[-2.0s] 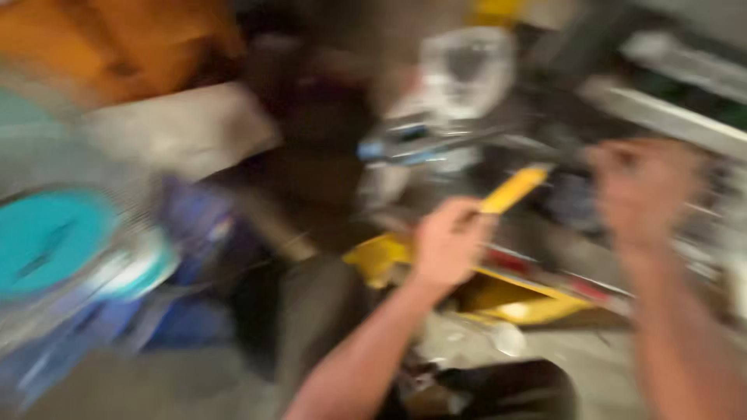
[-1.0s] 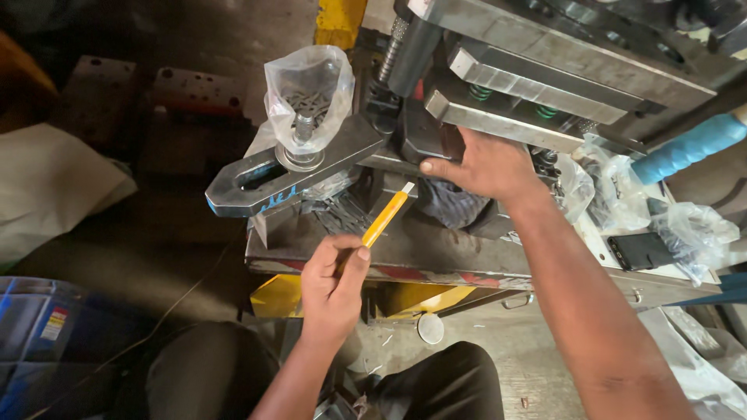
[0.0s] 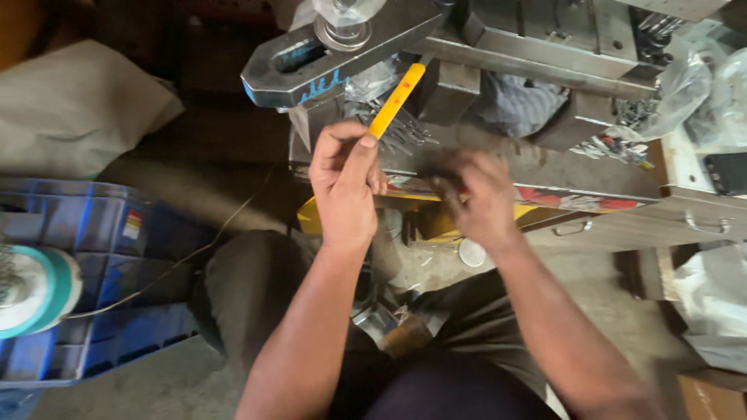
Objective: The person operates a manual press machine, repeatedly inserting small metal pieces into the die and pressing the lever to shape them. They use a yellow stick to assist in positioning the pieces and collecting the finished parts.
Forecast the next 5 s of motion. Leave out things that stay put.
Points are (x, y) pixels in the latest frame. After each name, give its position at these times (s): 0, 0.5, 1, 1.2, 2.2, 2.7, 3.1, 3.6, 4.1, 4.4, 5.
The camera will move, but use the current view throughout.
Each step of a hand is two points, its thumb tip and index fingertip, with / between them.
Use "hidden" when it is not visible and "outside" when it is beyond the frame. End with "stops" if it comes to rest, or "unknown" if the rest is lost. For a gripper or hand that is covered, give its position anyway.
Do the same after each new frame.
yellow stick tool: (396, 103) (381, 100) (375, 98) (383, 102) (400, 114) (401, 117) (398, 119) (403, 118) (402, 122) stops
thin metal strip: hidden hidden hidden hidden hidden hidden (479, 145) (501, 152) (523, 158) (520, 164) (512, 176)
left hand: (370, 140)/(366, 138) (355, 140)/(351, 138) (349, 139)/(346, 136) (355, 143)/(352, 138) (370, 150)/(367, 148) (371, 151)/(369, 149) (370, 152)/(368, 152) (373, 153)/(370, 149) (371, 157)/(369, 155) stops
right hand: (437, 179)/(442, 164) (395, 156)/(401, 134) (379, 147)/(379, 135) (406, 148)/(403, 136) (478, 152)/(479, 135) (483, 144)/(491, 140) (489, 155)/(498, 151) (496, 149)/(502, 140) (521, 167)/(529, 150) (475, 194)/(502, 167) (523, 196)/(527, 185)

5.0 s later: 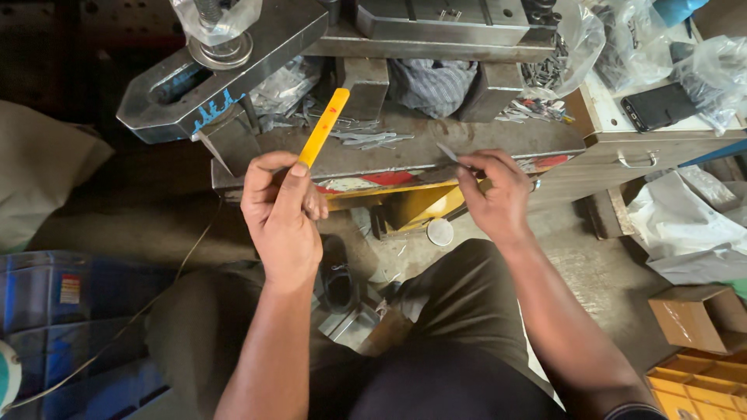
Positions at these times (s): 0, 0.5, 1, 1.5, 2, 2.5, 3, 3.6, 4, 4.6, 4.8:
yellow stick tool: (323, 127) (326, 126) (335, 131) (343, 128) (345, 125) (347, 125) (345, 127) (335, 126) (328, 130) (323, 123) (314, 131)
thin metal strip: (448, 153) (455, 164) (473, 91) hidden hidden hidden hidden hidden hidden hidden hidden
left hand: (300, 167)/(297, 165) (302, 168)/(300, 166) (313, 169)/(310, 167) (322, 166)/(320, 164) (328, 165)/(325, 161) (329, 165)/(328, 161) (328, 167)/(327, 164) (316, 163)/(313, 161) (308, 168)/(306, 168) (309, 159)/(307, 158) (298, 165)/(298, 165)
right hand: (462, 169)/(463, 158) (471, 162)/(476, 160) (475, 106)/(474, 94) (409, 23)/outside (411, 16)/outside (422, 37)/outside (419, 35)/outside (396, 53)/outside (439, 154)/(452, 135) (444, 144)/(451, 146) (444, 149)/(451, 151)

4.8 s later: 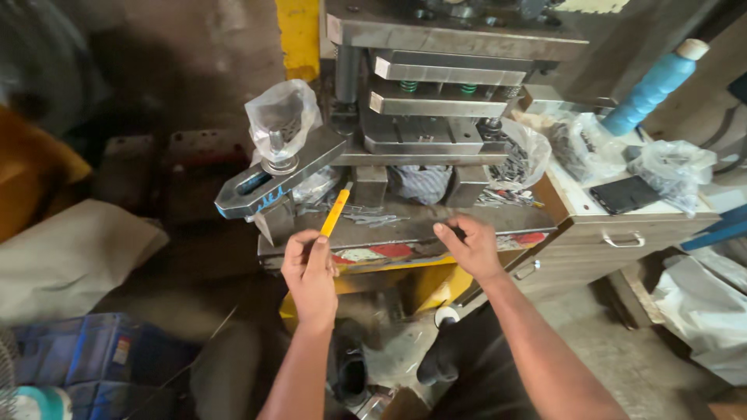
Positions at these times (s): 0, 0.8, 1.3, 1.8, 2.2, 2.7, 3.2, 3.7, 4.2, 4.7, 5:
yellow stick tool: (335, 213) (326, 218) (353, 167) (356, 138) (357, 147) (376, 139) (372, 141) (377, 141) (356, 180) (342, 206) (340, 199)
left hand: (322, 239)/(322, 238) (313, 247)/(313, 246) (332, 195)/(330, 192) (342, 142)/(340, 138) (342, 159)/(339, 158) (359, 150)/(360, 147) (351, 153)/(350, 150) (357, 157)/(354, 154) (333, 208)/(332, 208) (322, 234)/(317, 231) (323, 232)/(319, 231)
right hand: (437, 228)/(444, 230) (438, 229)/(443, 237) (434, 238)/(437, 240) (435, 240)/(438, 239) (435, 241)/(440, 239) (432, 244)/(438, 240) (431, 241)/(437, 238) (432, 238)/(438, 235) (436, 234)/(438, 230) (367, 162)/(387, 118) (381, 153)/(384, 140)

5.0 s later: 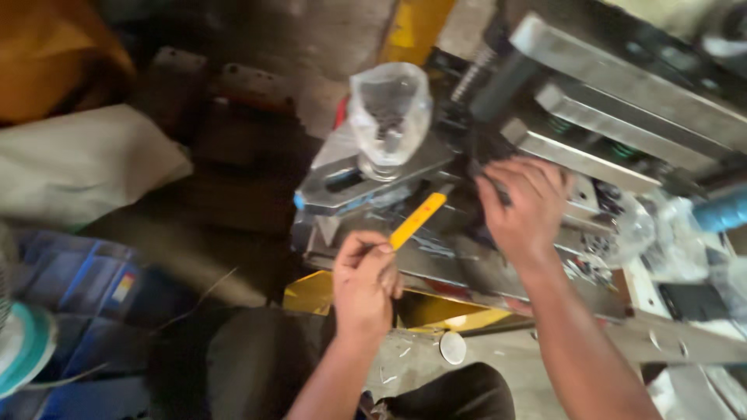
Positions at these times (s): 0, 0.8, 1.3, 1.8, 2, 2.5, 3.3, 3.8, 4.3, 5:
yellow stick tool: (417, 220) (417, 231) (418, 233) (425, 234) (423, 236) stops
thin metal strip: hidden hidden hidden hidden hidden hidden hidden hidden (467, 263) (478, 282)
left hand: (385, 250)/(381, 248) (386, 258)/(383, 257) (388, 259)/(385, 258) (395, 260)/(391, 258) (391, 264)/(387, 261) (392, 265)/(390, 262) (387, 267)/(385, 266) stops
right hand: (479, 183)/(490, 171) (483, 194)/(514, 158) (480, 186)/(511, 140) (491, 183)/(498, 171) (503, 183)/(508, 179) (478, 200)/(509, 154) (491, 189)/(530, 161) (477, 262)/(481, 254) (474, 266)/(479, 262) (472, 270)/(478, 259)

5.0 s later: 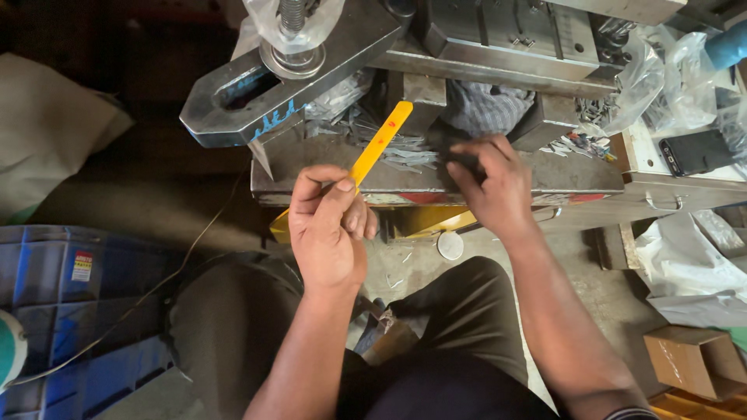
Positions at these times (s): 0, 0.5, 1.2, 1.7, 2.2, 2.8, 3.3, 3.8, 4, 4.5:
yellow stick tool: (381, 142) (382, 145) (386, 144) (393, 142) (393, 142) (397, 145) (389, 142) (507, 34) (503, 35) (477, 26)
thin metal strip: (461, 177) (470, 190) (505, 28) hidden hidden hidden hidden hidden hidden hidden
left hand: (347, 184)/(343, 181) (348, 187)/(344, 186) (355, 184)/(351, 182) (362, 182)/(358, 180) (362, 180)/(358, 180) (366, 185)/(362, 185) (362, 178)/(360, 176) (482, 52)/(484, 48) (475, 59)/(478, 55) (448, 35)/(449, 32)
right hand: (452, 165)/(457, 152) (471, 198)/(480, 183) (492, 49)/(508, 10) (471, 46)/outside (476, 63)/outside (456, 75)/outside (480, 155)/(495, 129) (480, 170)/(481, 154) (480, 174)/(484, 157) (484, 175)/(487, 156)

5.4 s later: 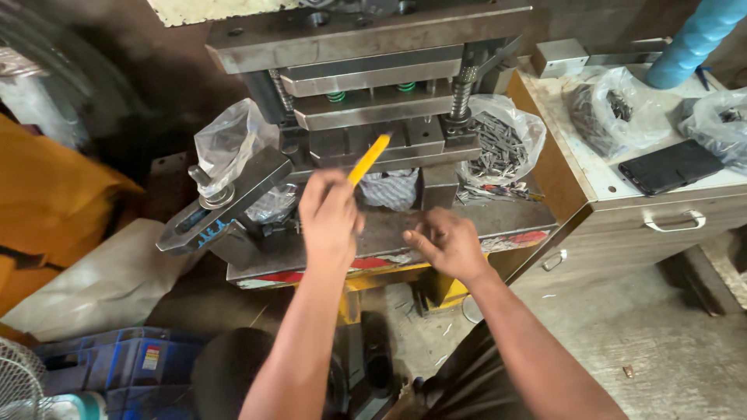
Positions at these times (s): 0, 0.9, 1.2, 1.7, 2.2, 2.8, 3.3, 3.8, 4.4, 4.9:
yellow stick tool: (368, 160) (374, 250) (377, 252) (375, 253) (374, 254) (373, 262) (378, 260) stops
bunch of small pressed metal pieces: hidden hidden (427, 121) (432, 120) (450, 123) (546, 119) hidden hidden hidden hidden
left hand: (347, 187)/(344, 186) (352, 271)/(351, 268) (358, 274)/(356, 271) (357, 275)/(356, 273) (356, 277)/(354, 274) (351, 285)/(349, 282) (358, 284)/(358, 282) (365, 283)/(365, 282) stops
right hand: (406, 235)/(420, 230) (410, 159)/(417, 111) (424, 163)/(429, 120) (420, 166)/(425, 129) (440, 152)/(448, 136) (533, 138)/(542, 119) (420, 159)/(410, 130) (432, 140)/(425, 137) (404, 152)/(417, 109) (397, 138)/(409, 99)

